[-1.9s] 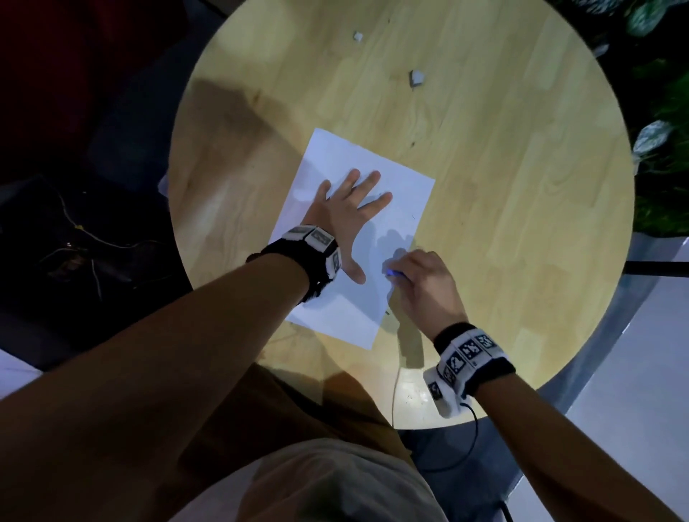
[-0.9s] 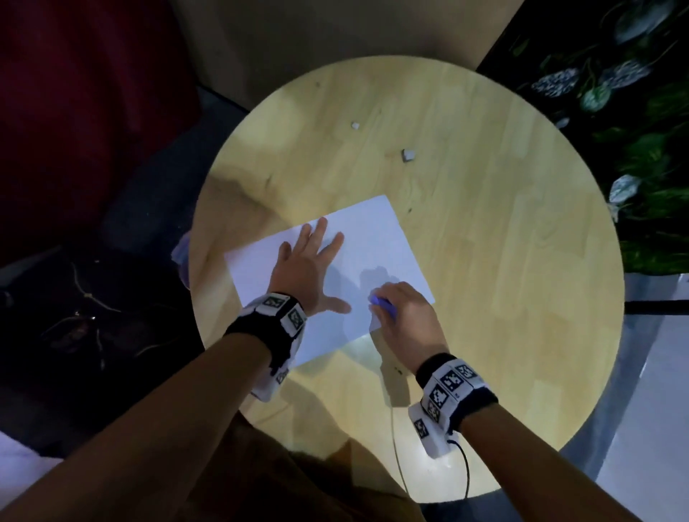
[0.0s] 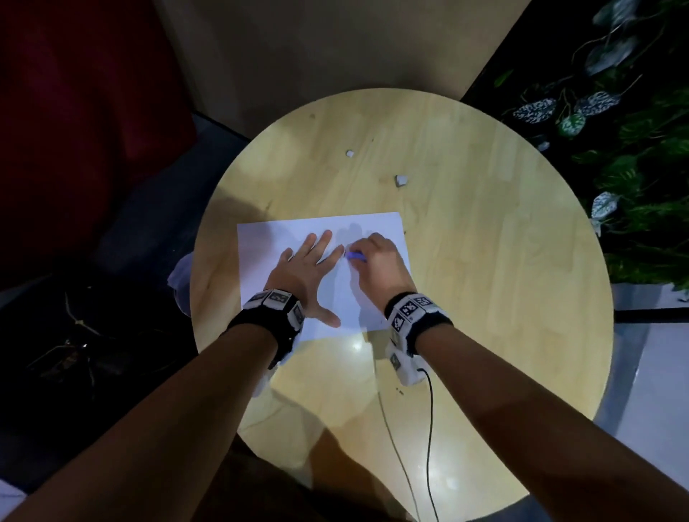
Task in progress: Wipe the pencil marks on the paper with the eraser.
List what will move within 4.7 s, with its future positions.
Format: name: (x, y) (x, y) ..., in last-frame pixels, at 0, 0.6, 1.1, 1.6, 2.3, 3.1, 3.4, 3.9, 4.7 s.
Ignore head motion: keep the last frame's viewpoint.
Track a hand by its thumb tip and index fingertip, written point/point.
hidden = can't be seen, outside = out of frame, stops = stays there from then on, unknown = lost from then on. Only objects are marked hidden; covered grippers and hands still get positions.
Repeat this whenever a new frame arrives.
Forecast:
eraser in blue sleeve: (354, 256) (341, 309) (348, 305) (348, 268) (344, 316) (344, 307) (349, 289) (343, 285) (362, 250)
right hand: (360, 267)/(352, 259) (354, 328)/(341, 317) (360, 315)/(347, 309) (356, 275)/(347, 271) (357, 325)/(343, 322) (349, 313)/(340, 314) (353, 294)/(346, 291) (350, 293)/(344, 293) (363, 255)/(357, 253)

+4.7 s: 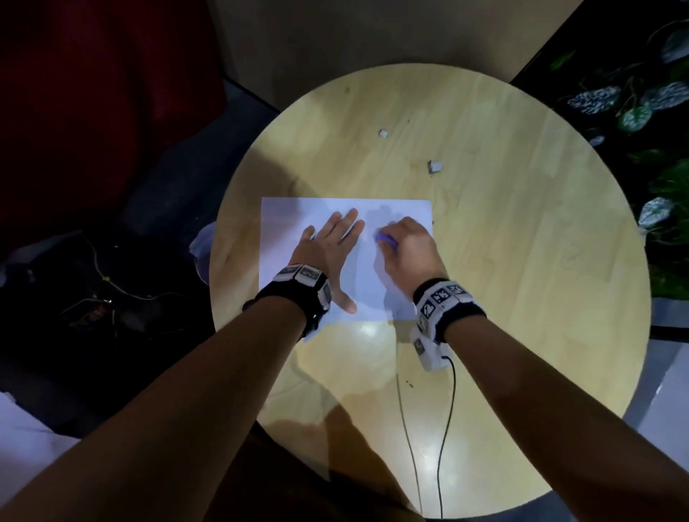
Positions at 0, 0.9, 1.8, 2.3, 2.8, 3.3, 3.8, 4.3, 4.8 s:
eraser in blue sleeve: (385, 238) (371, 287) (394, 244) (372, 278) (383, 246) (379, 244) (387, 255) (368, 276) (360, 307)
left hand: (351, 311)/(358, 222) (350, 317)/(371, 233) (348, 316)/(372, 232) (348, 315)/(370, 231) (348, 315)/(371, 231) (346, 317)/(371, 231) stops
right hand: (386, 242)/(381, 240) (376, 290)/(368, 286) (394, 247)/(389, 245) (378, 285)/(370, 284) (391, 254)/(384, 252) (388, 248)/(378, 248) (397, 265)/(387, 259) (376, 288)/(367, 278) (374, 317)/(360, 315)

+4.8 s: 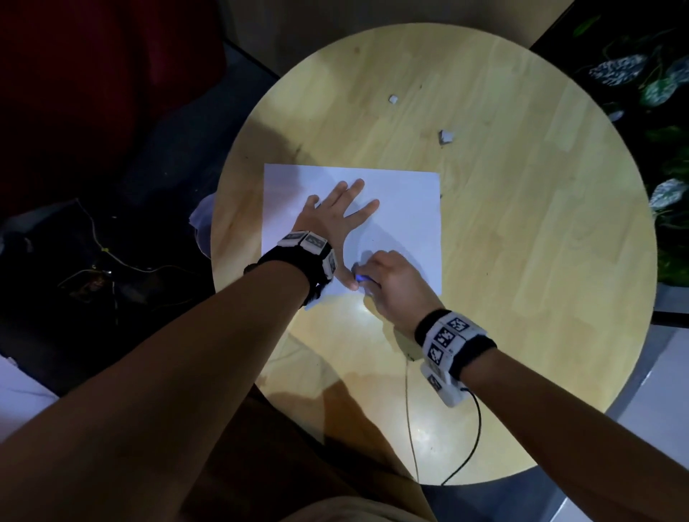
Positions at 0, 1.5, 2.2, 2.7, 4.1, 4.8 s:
white sheet of paper: (352, 229) (371, 276) (371, 274) (371, 275) (414, 287) (414, 288)
eraser in blue sleeve: (364, 279) (384, 222) (372, 252) (368, 239) (377, 249) (376, 241)
left hand: (356, 288)/(372, 200) (361, 283)/(356, 202) (361, 283)/(358, 197) (361, 283)/(358, 198) (351, 295)/(370, 227) (350, 297)/(366, 219)
right hand: (378, 290)/(363, 287) (386, 229)/(379, 223) (383, 255)/(375, 254) (381, 245)/(372, 245) (381, 258)/(374, 250) (377, 247)/(372, 244)

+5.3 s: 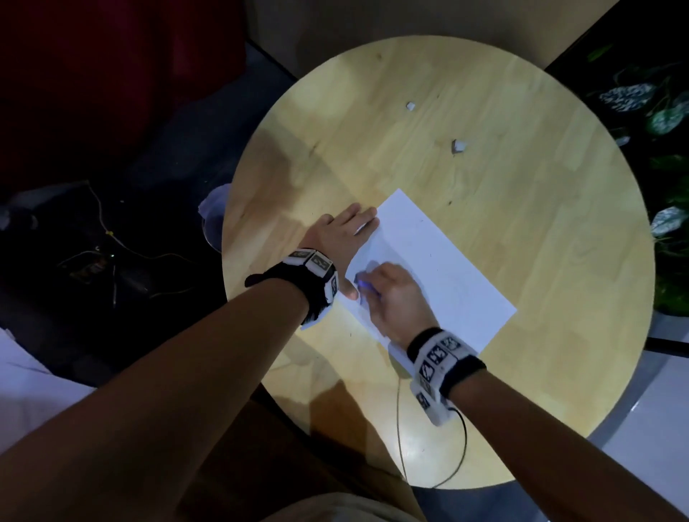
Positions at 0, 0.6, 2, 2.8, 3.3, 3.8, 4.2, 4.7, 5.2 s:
white sheet of paper: (418, 292) (417, 289) (430, 277) (430, 278) (425, 279) stops
eraser in blue sleeve: (365, 285) (402, 238) (394, 265) (414, 237) (386, 248) (405, 237) (409, 237) (376, 280) (389, 255)
left hand: (353, 293)/(372, 215) (354, 295)/(373, 216) (380, 302)/(382, 224) (381, 302)/(382, 223) (375, 295)/(383, 216) (370, 291)/(381, 214) stops
right hand: (371, 289)/(364, 287) (403, 242)/(398, 241) (394, 270)/(389, 264) (412, 238)/(409, 237) (385, 250)/(382, 250) (404, 241)/(399, 239) (407, 241)/(403, 238) (377, 283)/(371, 282) (390, 257)/(386, 258)

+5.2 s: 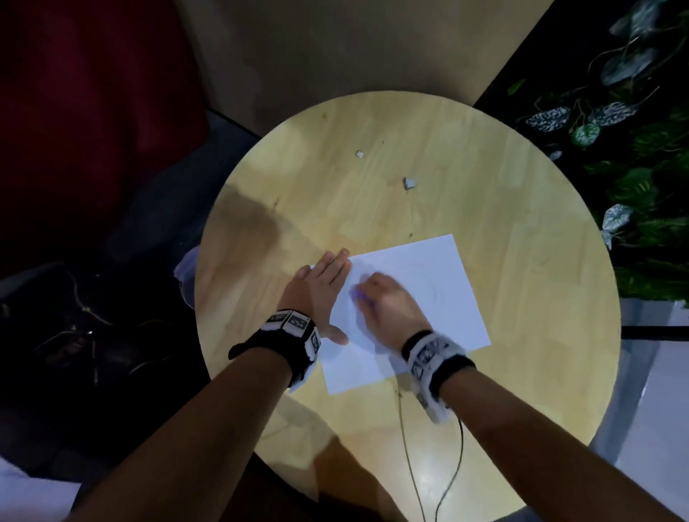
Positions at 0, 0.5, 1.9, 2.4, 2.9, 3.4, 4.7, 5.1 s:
white sheet of paper: (396, 312) (397, 312) (396, 311) (396, 309) (393, 319) (383, 343) stops
eraser in blue sleeve: (361, 296) (371, 284) (346, 319) (360, 332) (389, 344) (386, 323) (371, 318) (372, 299)
left hand: (347, 337)/(346, 259) (346, 353)/(344, 261) (347, 352)/(344, 261) (347, 351)/(343, 259) (349, 362)/(341, 271) (358, 344)/(363, 284) (361, 343)/(365, 265) (360, 344)/(365, 265)
right hand: (361, 298)/(358, 299) (371, 288)/(367, 285) (351, 324)/(346, 324) (366, 337)/(359, 333) (387, 344)/(381, 342) (385, 326)/(380, 320) (375, 322)/(369, 321) (378, 307)/(372, 305)

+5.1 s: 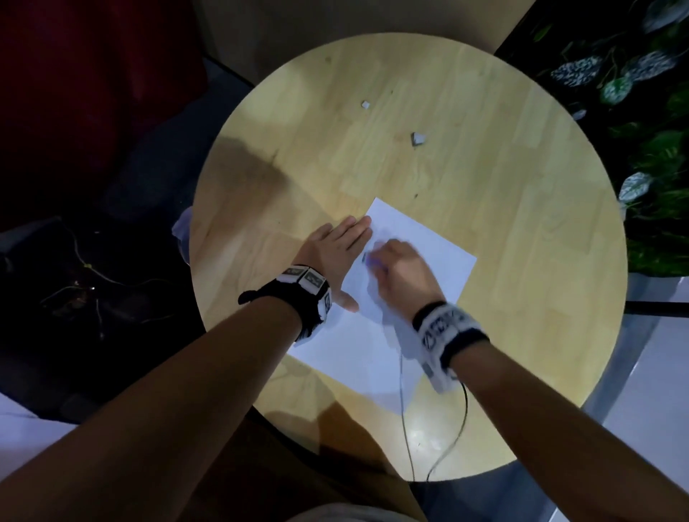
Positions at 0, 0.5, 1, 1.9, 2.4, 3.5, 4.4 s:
eraser in blue sleeve: (372, 260) (385, 251) (370, 289) (381, 256) (379, 273) (379, 293) (379, 295)
left hand: (358, 305)/(367, 225) (360, 307)/(368, 228) (355, 306)/(373, 229) (354, 308)/(378, 232) (354, 309)/(378, 233) (378, 319)/(382, 235) (379, 318)/(383, 232)
right hand: (377, 268)/(371, 266) (384, 257)/(380, 252) (374, 298)/(368, 292) (388, 264)/(380, 260) (387, 277)/(378, 275) (386, 301)/(379, 297) (388, 302)/(379, 298)

